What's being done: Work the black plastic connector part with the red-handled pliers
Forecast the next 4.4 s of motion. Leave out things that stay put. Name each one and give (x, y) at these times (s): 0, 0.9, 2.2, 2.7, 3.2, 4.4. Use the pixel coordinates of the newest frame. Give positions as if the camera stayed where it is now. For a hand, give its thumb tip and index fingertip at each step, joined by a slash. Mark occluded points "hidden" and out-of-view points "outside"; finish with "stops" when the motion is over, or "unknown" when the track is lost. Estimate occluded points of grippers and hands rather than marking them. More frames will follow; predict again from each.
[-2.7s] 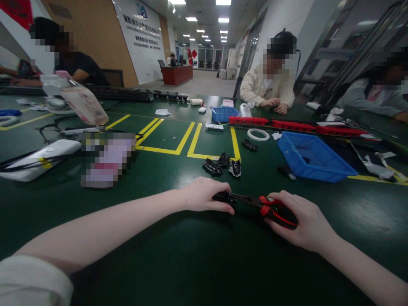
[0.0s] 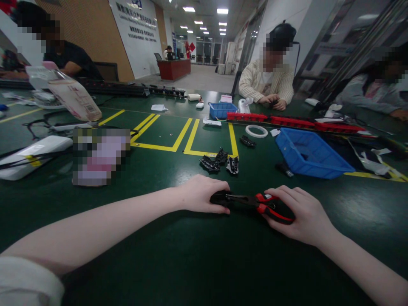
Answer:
left hand: (229, 216)/(227, 196) (221, 204)/(223, 195) unknown

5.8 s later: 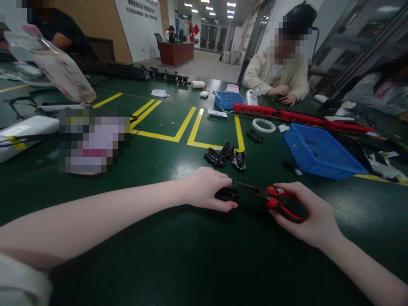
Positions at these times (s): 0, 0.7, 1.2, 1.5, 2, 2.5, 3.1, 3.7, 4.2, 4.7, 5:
red-handled pliers: (272, 197) (266, 204) stops
left hand: (236, 207)/(222, 194) (235, 216)/(223, 194) (231, 205)/(225, 194) (230, 206)/(224, 195) (228, 204)/(224, 194) (228, 204)/(224, 195) (231, 208)/(222, 198) (233, 219)/(224, 199) (233, 217)/(227, 195) (235, 216)/(221, 198) (234, 208)/(221, 198)
right hand: (273, 209)/(274, 188) (271, 216)/(268, 194) (268, 217)/(267, 196) (271, 218)/(269, 196) (272, 216)/(270, 194) (273, 215)/(274, 194) (273, 210)/(276, 191) (270, 216)/(271, 197) (268, 214)/(268, 196) (271, 213)/(271, 194) (270, 214)/(270, 193)

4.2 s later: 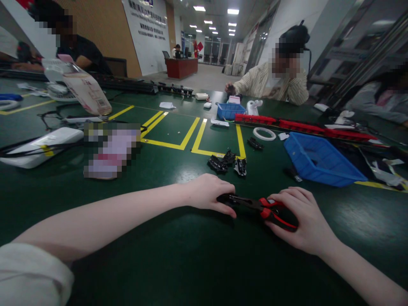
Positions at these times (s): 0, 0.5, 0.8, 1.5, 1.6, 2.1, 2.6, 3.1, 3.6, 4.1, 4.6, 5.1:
red-handled pliers: (265, 208) (264, 210) (264, 211) (264, 209) (264, 210) (275, 202) (268, 207) stops
left hand: (235, 220)/(229, 200) (236, 220)/(223, 202) (235, 212)/(223, 203) (237, 208)/(231, 202) (236, 210)/(238, 199) (234, 221)/(248, 184) (237, 218)/(230, 201) (237, 216)/(230, 201) (238, 212)/(231, 198) (236, 212)/(242, 194) stops
right hand: (269, 219)/(269, 201) (271, 217)/(271, 199) (270, 218)/(270, 198) (269, 219)/(268, 198) (269, 220)/(267, 199) (276, 212)/(275, 195) (271, 218)/(270, 197) (272, 218)/(271, 196) (271, 216)/(271, 195) (273, 216)/(272, 195) (272, 217)/(270, 196) (270, 219)/(267, 196)

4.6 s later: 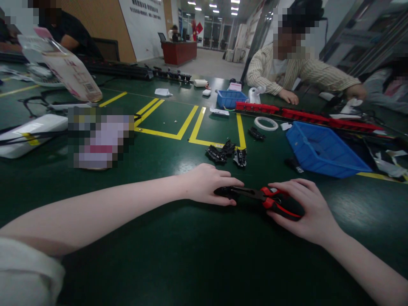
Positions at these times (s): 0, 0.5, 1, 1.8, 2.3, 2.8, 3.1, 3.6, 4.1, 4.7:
red-handled pliers: (268, 198) (266, 199) (270, 194) (266, 199) (267, 204) (267, 203) (266, 204) (266, 206) (262, 205) (263, 203)
left hand: (234, 205)/(242, 187) (233, 205)/(241, 187) (235, 205)/(232, 188) (233, 211)/(234, 191) (229, 217)/(235, 195) (231, 214)/(236, 193) (232, 210)/(235, 196) (229, 222)/(243, 196) (228, 210)/(228, 199) (233, 215)/(228, 198)

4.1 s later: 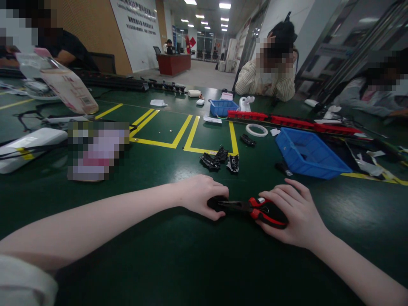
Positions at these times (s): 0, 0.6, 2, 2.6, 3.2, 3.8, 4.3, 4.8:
red-handled pliers: (255, 208) (256, 207) (257, 205) (257, 205) (257, 206) (258, 206) (261, 198) (266, 203)
left hand: (223, 215)/(223, 204) (227, 220)/(223, 203) (224, 222)/(224, 199) (226, 219)/(223, 200) (224, 214)/(225, 197) (229, 215)/(223, 199) (227, 216)/(226, 197) (238, 218)/(240, 197)
right hand: (262, 217)/(260, 198) (261, 215)/(260, 195) (263, 213)/(265, 194) (261, 216)/(262, 195) (260, 219)/(258, 201) (263, 217)/(263, 196) (266, 208)/(268, 189) (264, 215)/(271, 191)

